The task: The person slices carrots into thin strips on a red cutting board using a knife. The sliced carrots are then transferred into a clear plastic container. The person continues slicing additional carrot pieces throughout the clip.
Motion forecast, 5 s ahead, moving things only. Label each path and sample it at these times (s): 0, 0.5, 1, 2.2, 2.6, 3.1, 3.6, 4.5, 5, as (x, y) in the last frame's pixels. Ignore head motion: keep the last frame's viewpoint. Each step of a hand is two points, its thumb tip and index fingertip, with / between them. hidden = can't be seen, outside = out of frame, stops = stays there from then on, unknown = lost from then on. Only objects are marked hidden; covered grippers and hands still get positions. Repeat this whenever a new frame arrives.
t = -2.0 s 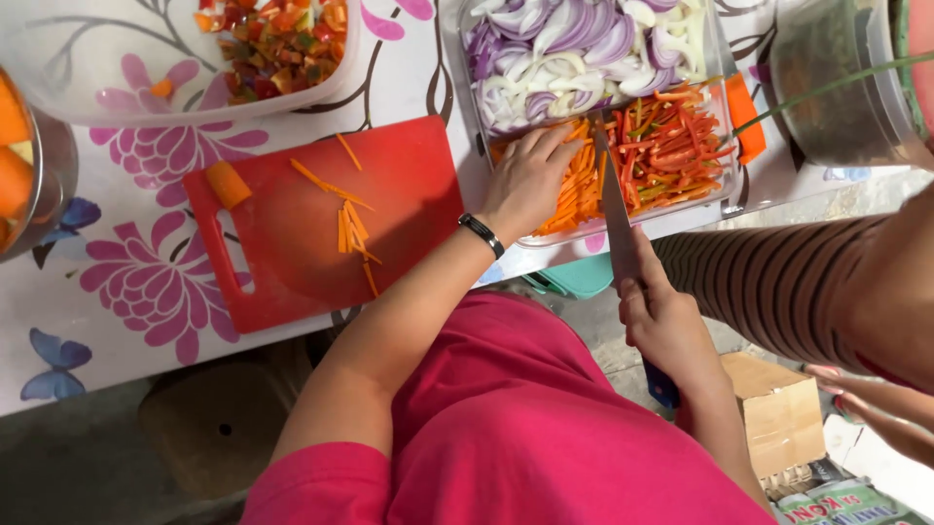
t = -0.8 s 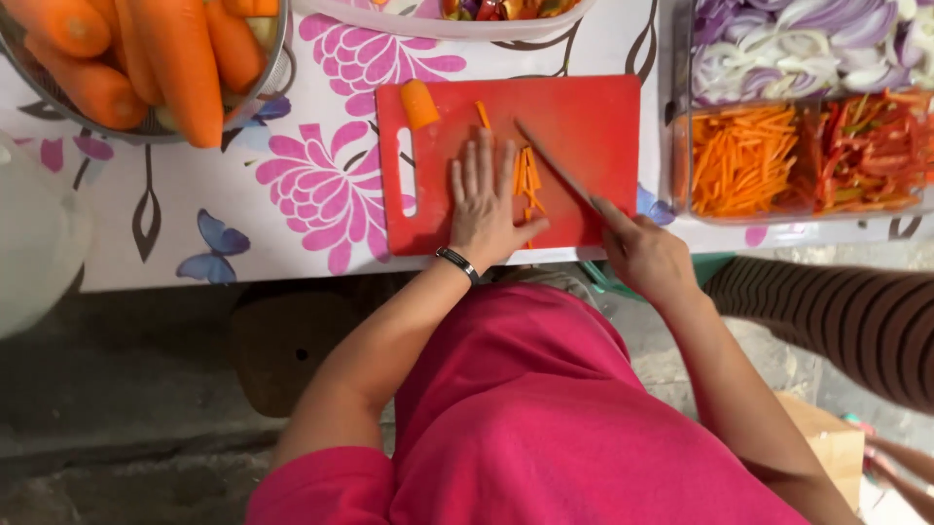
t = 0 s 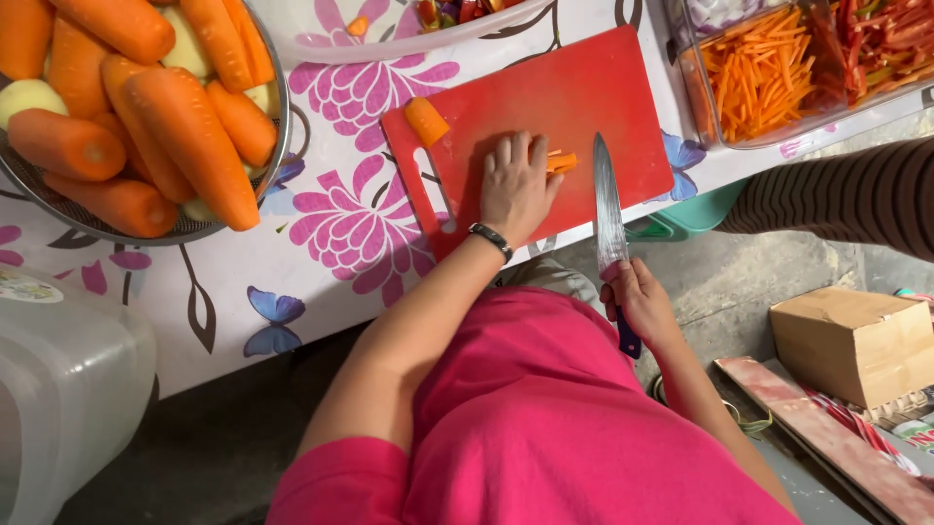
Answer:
blue-handled kitchen knife: (613, 245) (571, 236) (701, 199) (837, 152) (611, 197) (587, 226) (589, 225) (658, 216) (633, 217)
bunch of thin carrot strips: (553, 163) (542, 140) (704, 76) hidden hidden hidden hidden hidden hidden
short carrot piece: (426, 121) (426, 121) (426, 121) (426, 121) (427, 120) (460, 140) (522, 146) (548, 159) (538, 154)
left hand: (558, 180)/(542, 139) (536, 174)/(539, 139) (690, 109)/(711, 68) (529, 83)/(546, 49) (453, 139)/(426, 102) (453, 119)/(445, 115) (517, 139)/(518, 142) (559, 180)/(546, 143) (540, 163)/(532, 135)
right hand: (621, 261)/(609, 293) (585, 245)/(581, 268) (714, 215)/(687, 235) (837, 175)/(845, 193) (637, 221)/(638, 208) (602, 258)/(601, 249) (595, 254)/(596, 248) (679, 229)/(649, 188) (647, 227)/(620, 180)

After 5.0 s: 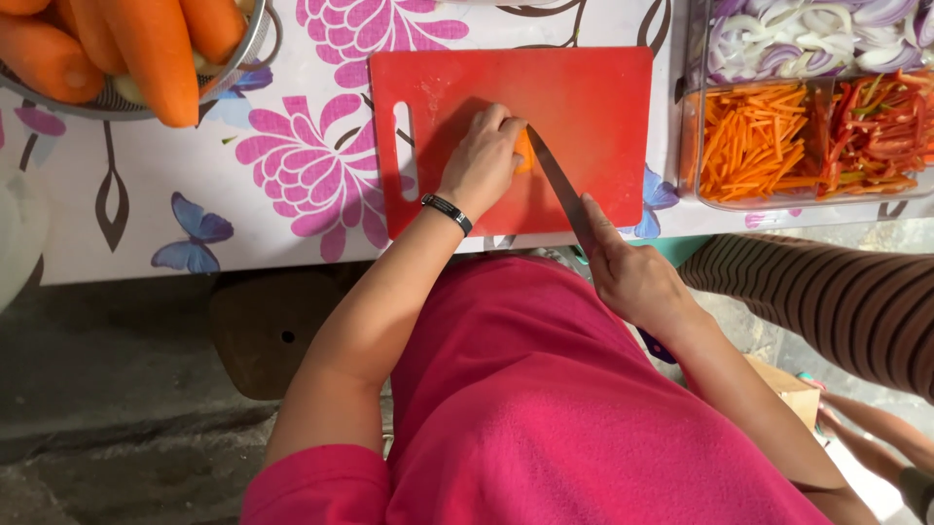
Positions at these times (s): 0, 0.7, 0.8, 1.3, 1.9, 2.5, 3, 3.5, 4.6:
blue-handled kitchen knife: (590, 241) (590, 301) (593, 275) (563, 235) (566, 234) (562, 238) (584, 309) (556, 234) (562, 299)
left hand: (519, 157)/(520, 127) (513, 155)/(513, 123) (512, 155)/(511, 129) (506, 154)/(509, 132) (505, 151)/(505, 133) (505, 152)/(505, 134) (507, 153)/(505, 133) (505, 152)/(504, 133) (502, 144)/(495, 140)
right hand: (599, 254)/(589, 199) (591, 310)/(582, 260) (587, 281)/(582, 227) (562, 253)/(555, 199) (565, 242)/(559, 194) (564, 248)/(559, 197) (584, 320)/(573, 263) (555, 243)/(548, 192) (563, 317)/(557, 259)

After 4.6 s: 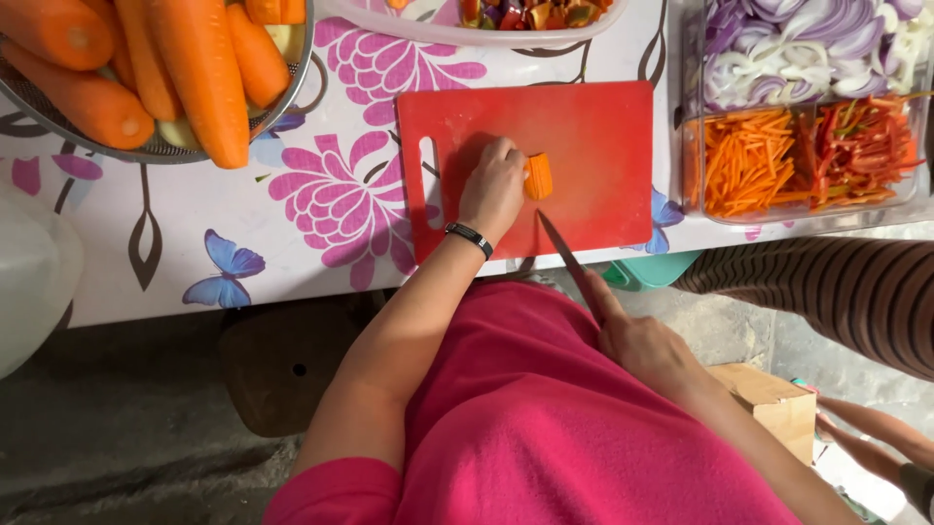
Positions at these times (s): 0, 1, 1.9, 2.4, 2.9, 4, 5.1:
blue-handled kitchen knife: (600, 315) (597, 280) (635, 278) (601, 270) (585, 266) (588, 326) (584, 264)
left hand: (524, 174)/(518, 170) (523, 172)/(519, 170) (548, 163)/(529, 153) (534, 170)/(527, 164) (522, 161)/(516, 164) (522, 158)/(520, 161) (532, 155)/(521, 157)
right hand: (604, 331)/(590, 277) (603, 298)/(590, 240) (642, 296)/(634, 242) (608, 282)/(598, 231) (596, 283)/(587, 231) (583, 342)/(580, 287) (590, 297)/(580, 231)

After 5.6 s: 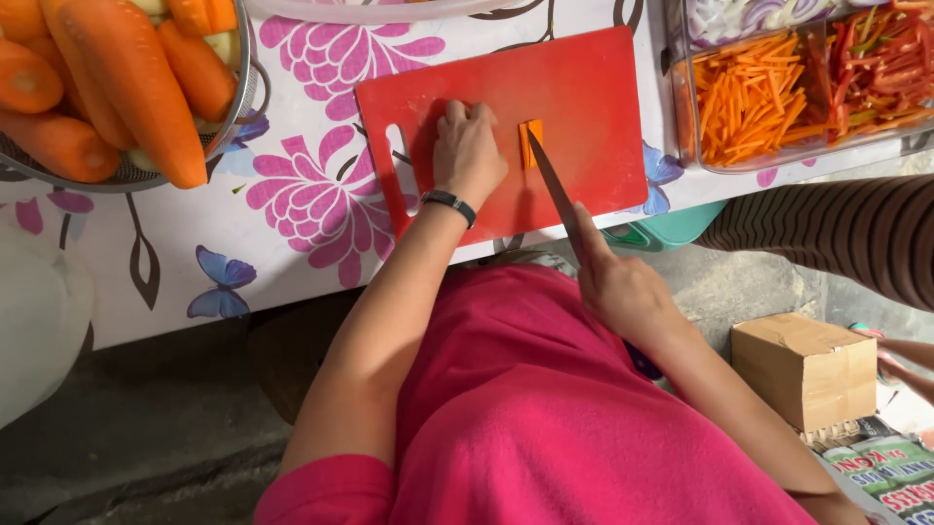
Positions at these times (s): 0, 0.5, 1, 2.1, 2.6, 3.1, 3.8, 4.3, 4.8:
blue-handled kitchen knife: (582, 249) (572, 241) (554, 243) (582, 263) (595, 256) (571, 253) (588, 264) (584, 243) (608, 300)
short carrot piece: (528, 143) (529, 142) (526, 141) (531, 156) (539, 151) (540, 149) (543, 143) stops
left hand: (497, 153)/(488, 131) (514, 125)/(510, 133) (513, 126)/(509, 136) (507, 164)/(501, 155) (523, 154)/(517, 143) (520, 150)/(520, 150) (501, 171)/(519, 152) (534, 134)/(532, 134) (540, 139)/(540, 131)
right hand: (588, 266)/(578, 209) (572, 255)/(571, 195) (556, 283)/(551, 204) (588, 281)/(584, 224) (604, 279)/(595, 224) (575, 279)/(568, 219) (596, 291)/(595, 227) (592, 262)/(587, 202) (596, 320)/(601, 262)

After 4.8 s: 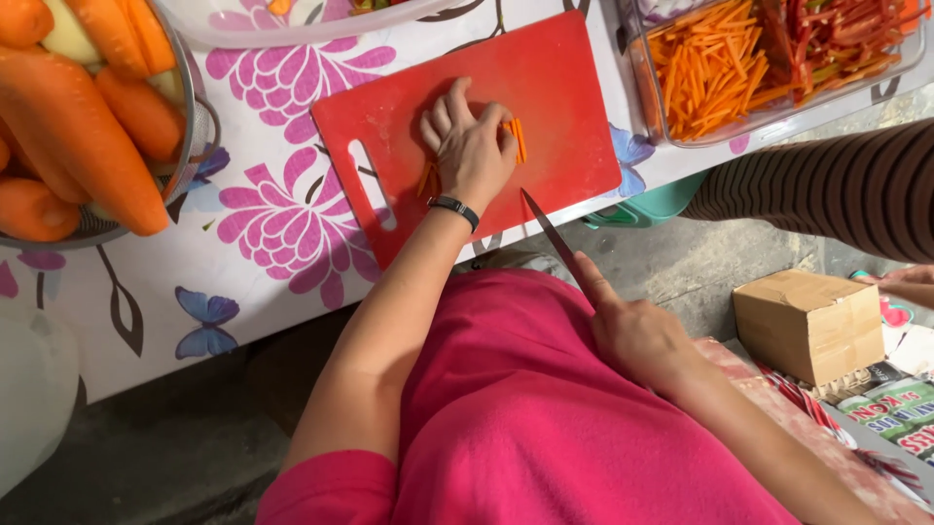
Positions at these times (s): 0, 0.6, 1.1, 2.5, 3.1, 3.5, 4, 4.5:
blue-handled kitchen knife: (593, 292) (591, 244) (582, 241) (626, 206) (818, 176) (858, 197) (813, 233) (762, 252)
short carrot piece: (515, 140) (516, 141) (513, 142) (544, 108) hidden hidden hidden hidden
left hand: (506, 136)/(505, 128) (523, 128)/(510, 116) (506, 129)/(503, 119) (548, 124)/(522, 87) (716, 53)/(729, 31) (743, 72)/(754, 27) (732, 137)/(741, 109) (728, 145)/(736, 126)
right hand: (583, 313)/(582, 254) (597, 262)/(591, 201) (590, 264)/(579, 200) (639, 210)/(607, 177) (842, 179)/(816, 124) (868, 212)/(851, 143) (822, 244)/(836, 186) (766, 259)/(785, 216)

